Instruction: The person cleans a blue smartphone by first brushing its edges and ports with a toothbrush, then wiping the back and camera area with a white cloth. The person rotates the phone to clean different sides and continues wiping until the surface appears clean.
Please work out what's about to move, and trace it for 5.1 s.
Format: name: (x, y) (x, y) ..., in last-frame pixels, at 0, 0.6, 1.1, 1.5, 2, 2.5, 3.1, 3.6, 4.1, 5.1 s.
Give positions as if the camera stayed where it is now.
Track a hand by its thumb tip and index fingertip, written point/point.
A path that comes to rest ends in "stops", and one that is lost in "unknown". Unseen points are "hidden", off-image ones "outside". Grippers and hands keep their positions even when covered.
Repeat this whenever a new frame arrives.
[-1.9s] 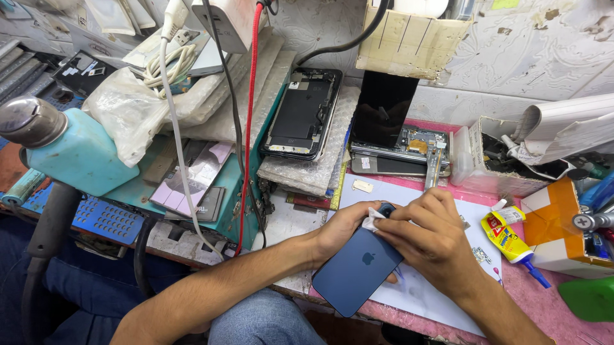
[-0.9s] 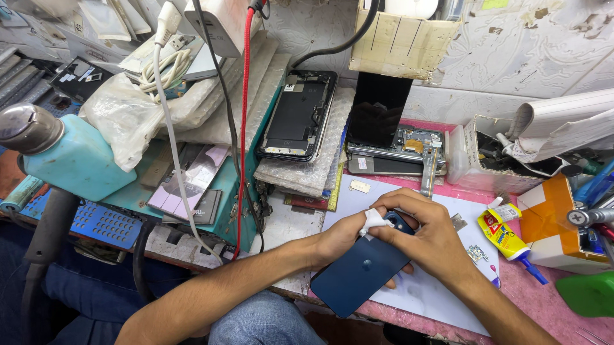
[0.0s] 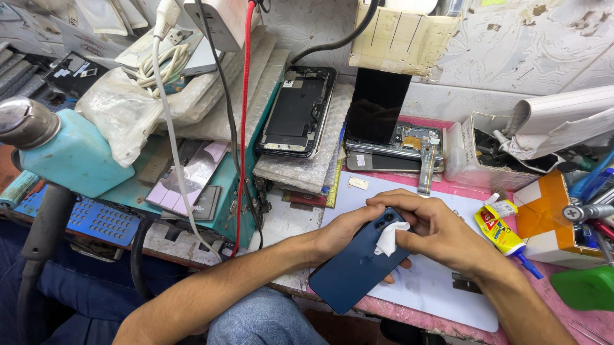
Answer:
small white cloth: (390, 238) (386, 237) (382, 220) (380, 221) (384, 216) (390, 228) (387, 219) (390, 214) (379, 218) (386, 209)
left hand: (379, 204)/(410, 229) (393, 218)/(410, 223) (381, 190)/(412, 228) (378, 191)/(409, 232) (380, 186)/(414, 237) (371, 188)/(411, 225) (379, 189)/(411, 228) (383, 193)/(414, 229) (378, 187)/(412, 230) (376, 184)/(410, 234)
right hand: (401, 239)/(374, 206) (394, 236)/(373, 207) (381, 221)/(372, 205) (383, 221)/(374, 208) (387, 213)/(374, 211) (390, 220)/(374, 212) (391, 208)/(376, 211) (383, 220)/(374, 214) (379, 225)/(375, 211) (382, 215)/(375, 212)

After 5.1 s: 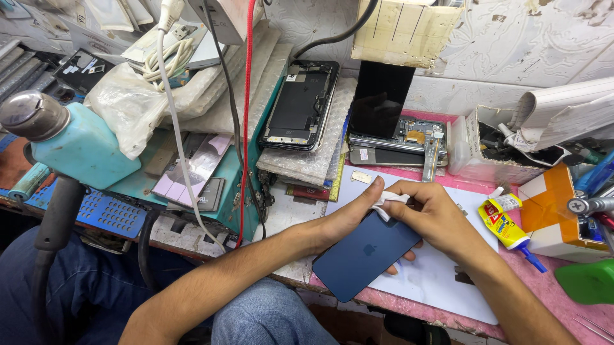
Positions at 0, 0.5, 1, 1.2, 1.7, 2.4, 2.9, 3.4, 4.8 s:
small white cloth: (389, 203) (390, 201) (418, 168) (431, 164) (445, 162) (422, 178) (387, 201) stops
left hand: (379, 178)/(413, 229) (375, 178)/(415, 221) (377, 175)/(421, 216) (376, 175)/(421, 215) (370, 170)/(412, 203) (367, 169)/(409, 194) (371, 172)/(408, 196) (365, 170)/(400, 197) (363, 163)/(403, 192)
right hand: (385, 209)/(378, 206) (392, 211)/(378, 208) (421, 176)/(407, 182) (428, 173)/(423, 165) (456, 168)/(435, 172) (425, 188)/(413, 186) (393, 216)/(390, 198) (388, 210)/(386, 188) (382, 206)/(386, 170)

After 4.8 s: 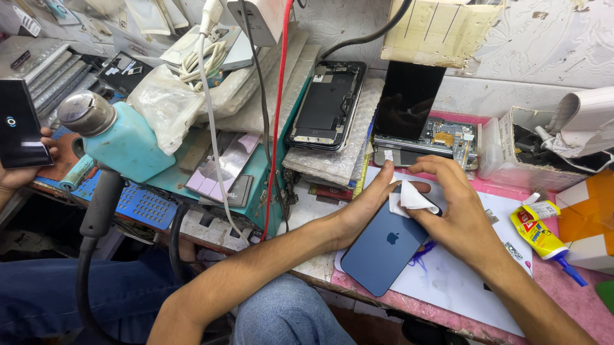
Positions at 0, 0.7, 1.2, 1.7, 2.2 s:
blue smartphone: (390, 241) (393, 252) (388, 252) (384, 251) (381, 247)
small white cloth: (411, 199) (424, 198) (418, 204) (419, 195) (416, 202)
left hand: (388, 162)/(428, 193) (401, 175)/(445, 218) (401, 177)/(438, 222) (395, 174)/(434, 221) (388, 167)/(433, 214)
right hand: (407, 206)/(412, 170) (414, 200)/(413, 194) (408, 208)/(407, 197) (409, 208)/(406, 200) (413, 220)/(408, 204)

